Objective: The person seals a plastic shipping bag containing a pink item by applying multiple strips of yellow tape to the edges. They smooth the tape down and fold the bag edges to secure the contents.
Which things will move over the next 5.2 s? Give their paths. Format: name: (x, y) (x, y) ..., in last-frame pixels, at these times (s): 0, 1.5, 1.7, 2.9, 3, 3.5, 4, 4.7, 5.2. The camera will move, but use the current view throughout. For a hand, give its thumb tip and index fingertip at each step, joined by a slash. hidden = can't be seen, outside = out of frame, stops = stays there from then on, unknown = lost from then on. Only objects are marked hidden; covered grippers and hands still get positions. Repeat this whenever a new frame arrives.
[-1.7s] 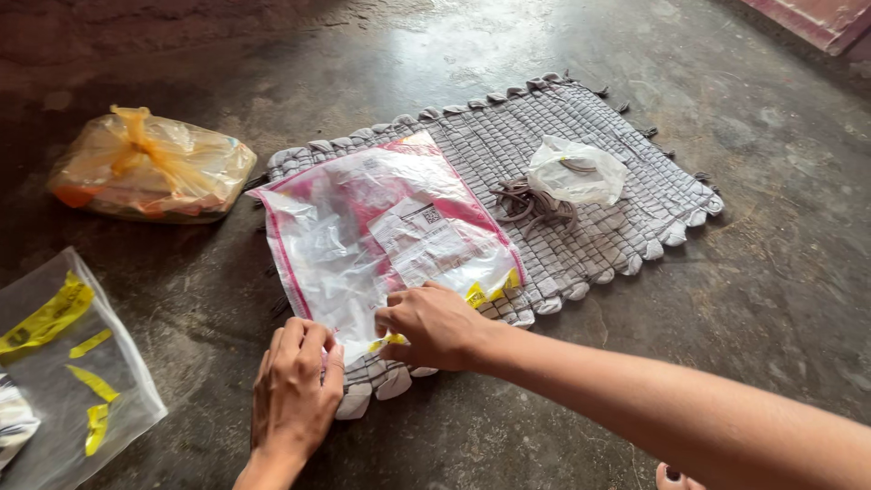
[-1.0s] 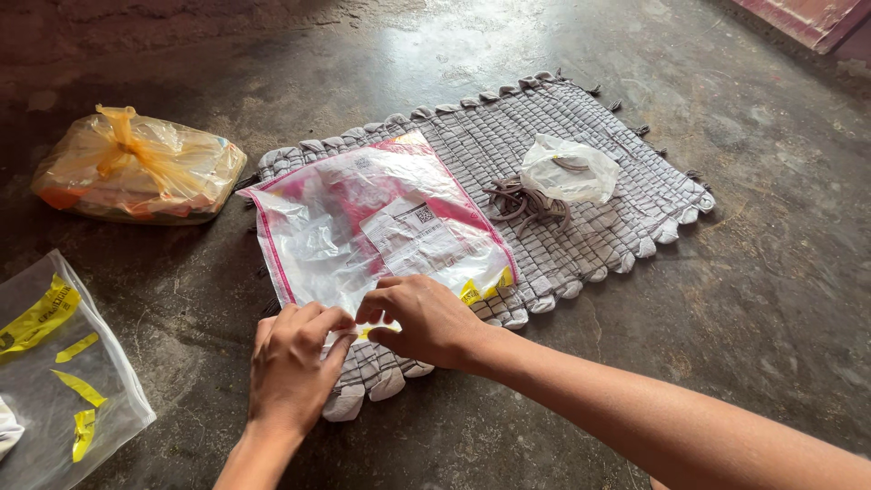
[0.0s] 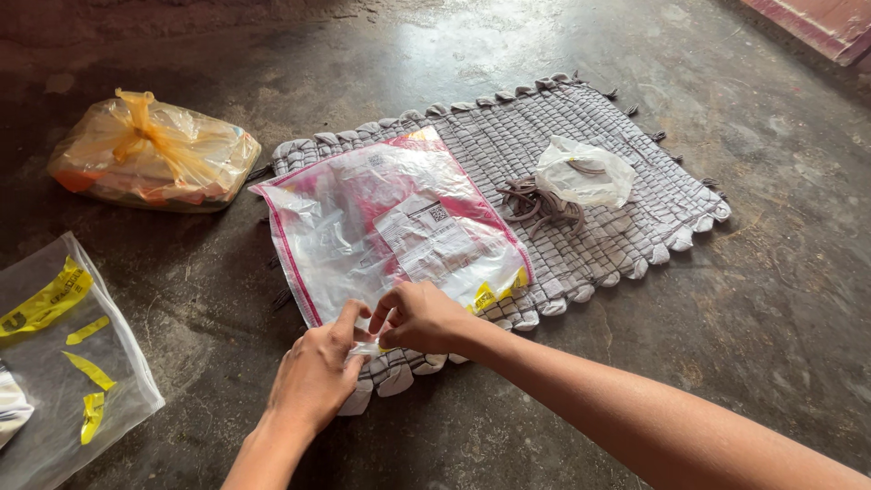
pink and white plastic shipping bag: (392, 238) (399, 243) (397, 245) (401, 245) (405, 249) (381, 254) (367, 251) (361, 257) (379, 267)
small narrow yellow tape strip: hidden hidden hidden hidden (372, 414) hidden hidden (308, 330) (331, 240)
left hand: (363, 353)/(360, 314) (372, 353)/(358, 331) (371, 352)/(368, 336) (362, 336)/(375, 330) (361, 334)/(380, 323) (361, 351)/(376, 327) (421, 324)/(412, 316) (376, 347)/(369, 336) (350, 303)/(357, 299)
right hand: (385, 344)/(379, 332) (383, 356)/(377, 341) (386, 338)/(382, 333) (382, 406)/(373, 399) (391, 424)/(378, 411) (414, 316)/(406, 299) (415, 309)/(404, 284) (329, 311)/(325, 279) (356, 265)/(338, 209)

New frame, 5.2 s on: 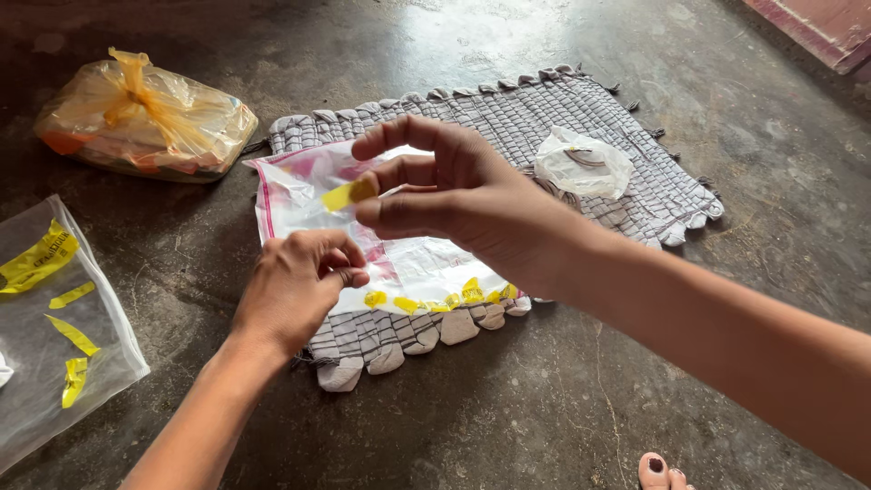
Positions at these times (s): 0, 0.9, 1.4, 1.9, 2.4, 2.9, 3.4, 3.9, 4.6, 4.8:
pink and white plastic shipping bag: (381, 238) (376, 208) (373, 245) stops
small narrow yellow tape strip: (347, 195) (402, 218) (411, 208) (360, 202) (345, 202) (246, 177) (161, 292) (159, 339) (156, 344) (148, 355)
left hand: (352, 268)/(360, 265) (338, 209)/(295, 175) (283, 159)/(260, 116) (273, 150)/(234, 117) (293, 176)/(269, 144) (208, 180)/(225, 203) (130, 295)/(139, 299) (135, 347)/(86, 327) (161, 387)/(117, 344) (129, 378)/(126, 347)
right hand: (372, 220)/(354, 166) (380, 249)/(374, 175) (397, 255)/(404, 181) (368, 214)/(363, 162) (367, 203)/(357, 158) (268, 169)/(264, 141) (140, 282)/(177, 249) (146, 335)/(168, 301) (147, 337)/(165, 319) (138, 354)/(153, 330)

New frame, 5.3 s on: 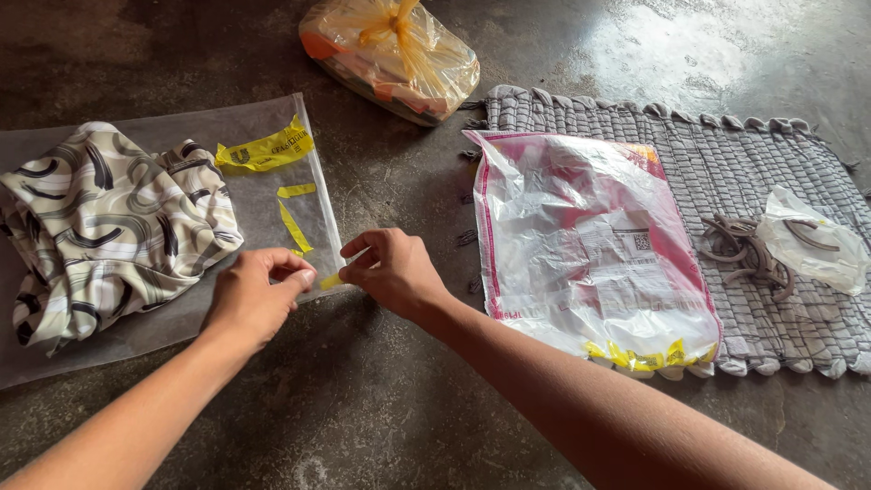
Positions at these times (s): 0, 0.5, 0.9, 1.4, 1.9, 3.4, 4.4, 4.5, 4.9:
pink and white plastic shipping bag: (589, 248) (589, 248) (589, 248) (589, 248) (589, 248) (605, 229) (596, 221) (591, 228) (618, 213)
small narrow yellow tape strip: (331, 280) (337, 279) (338, 278) (330, 276) (330, 259) stops
yellow tape piece with black lettering: (595, 350) (595, 350) (595, 350) (595, 350) (595, 350) (595, 350) (571, 324) (565, 326) (617, 282)
left hand: (309, 276)/(310, 278) (327, 281)/(330, 272) (326, 286)/(304, 273) (326, 285)/(302, 268) (317, 289)/(293, 274) (560, 353)/(564, 299) (526, 317)/(534, 296) (529, 312)/(533, 298) (601, 268)/(588, 248)
right hand: (343, 275)/(348, 255) (345, 274)/(348, 250) (348, 276)/(348, 262) (341, 281)/(345, 268) (349, 282)/(350, 273) (645, 308)/(635, 279) (573, 339)/(565, 297) (581, 333)/(569, 308) (615, 302)/(607, 277)

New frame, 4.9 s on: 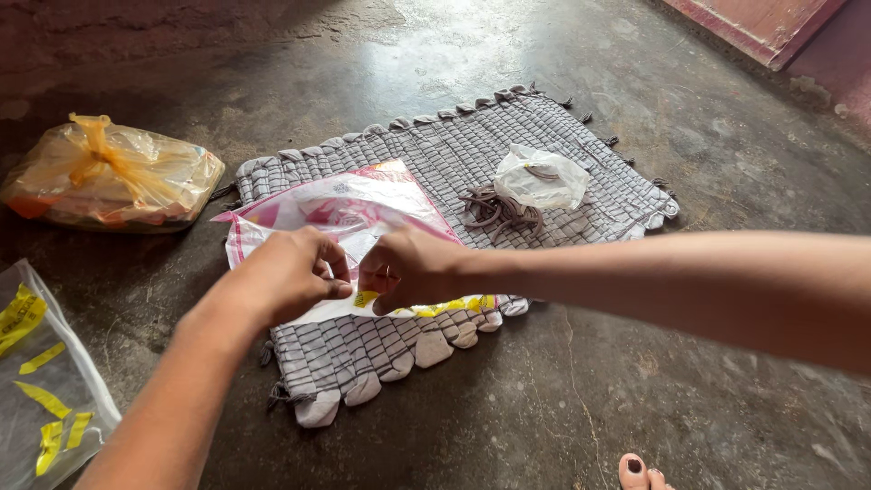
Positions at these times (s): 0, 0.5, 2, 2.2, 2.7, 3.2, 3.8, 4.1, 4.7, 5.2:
pink and white plastic shipping bag: (354, 238) (373, 230) (346, 258) (345, 262) (342, 258) (337, 259) (348, 264) (353, 269) (335, 274) (335, 276)
yellow tape piece with black lettering: (367, 298) (361, 281) hidden hidden (355, 348) (356, 344) (358, 340) (359, 338) (384, 360) (379, 364)
left hand: (349, 293)/(339, 279) (299, 264)/(331, 265) (309, 424)/(334, 324) (310, 420)/(328, 326) (346, 386)/(347, 323) (341, 328)/(316, 294) (342, 317)/(327, 278) (341, 318)/(327, 277) (374, 388)/(382, 338) (370, 354)/(365, 341)
right hand: (381, 312)/(371, 294) (370, 269)/(348, 260) (359, 365)/(340, 349) (367, 354)/(345, 343) (357, 357)/(338, 328) (361, 340)/(368, 337) (357, 363)/(393, 358) (393, 364)/(403, 364) (405, 362)/(396, 353) (400, 357)/(397, 356)

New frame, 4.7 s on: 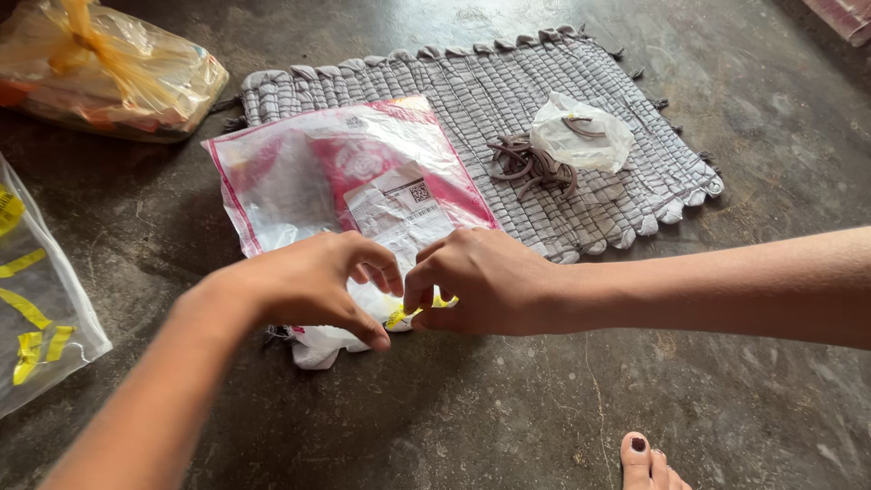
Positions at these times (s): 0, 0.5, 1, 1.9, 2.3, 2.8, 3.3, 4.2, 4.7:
pink and white plastic shipping bag: (351, 215) (351, 218) (358, 215) (366, 250) stops
yellow tape piece with black lettering: (399, 316) (394, 320) (390, 362) (369, 160) (321, 184) (97, 221) (31, 279) (150, 226) (232, 260)
left hand: (386, 345)/(396, 291) (382, 307)/(377, 292) (324, 285)/(329, 281) (360, 157)/(361, 153) (317, 243)/(327, 188) (75, 283)/(161, 273) outside (98, 256)/(127, 202) (170, 281)/(92, 113)
right hand: (422, 320)/(412, 310) (417, 314)/(414, 313) (419, 357)/(419, 357) (398, 154)/(396, 171) (385, 177)/(361, 185) (168, 214)/(181, 236) (104, 278)/(122, 281) (223, 229)/(232, 230) (106, 255)/outside

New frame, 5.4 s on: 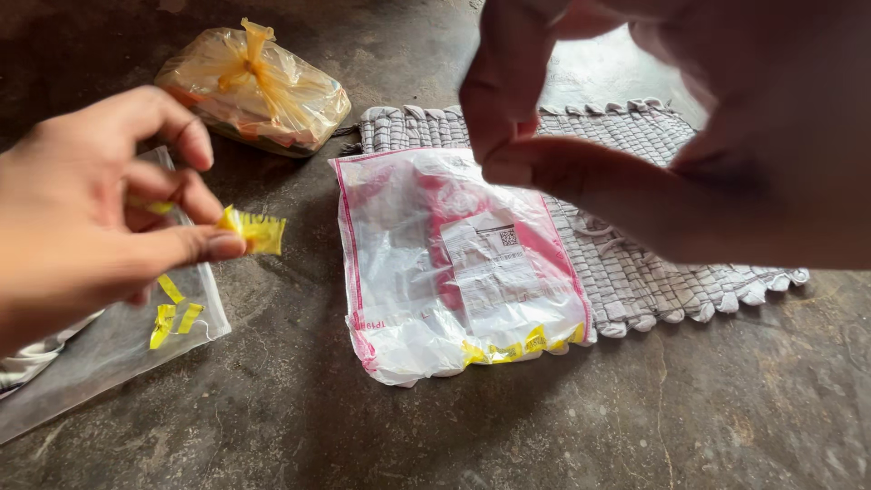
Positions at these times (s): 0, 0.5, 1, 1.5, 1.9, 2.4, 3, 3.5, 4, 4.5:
yellow tape piece with black lettering: (255, 231) (420, 246) (386, 230) (347, 182) (377, 226) (312, 227) (241, 274) (210, 265) (218, 266) (209, 260)
left hand: (247, 227)/(221, 170) (387, 247)/(369, 138) (347, 227)/(331, 140) (322, 211)/(316, 111) (331, 228)/(347, 234) (313, 232)/(317, 240) (222, 263)/(238, 266) (198, 257)/(202, 263) (206, 263)/(201, 263) (197, 261)/(194, 257)
right hand: (476, 200)/(471, 146) (412, 232)/(386, 209) (397, 201)/(400, 152) (413, 201)/(387, 222) (403, 234)/(394, 243) (335, 235)/(346, 238) (227, 258)/(225, 257) (225, 252)/(228, 248) (227, 262)/(230, 251) (219, 264)/(224, 253)

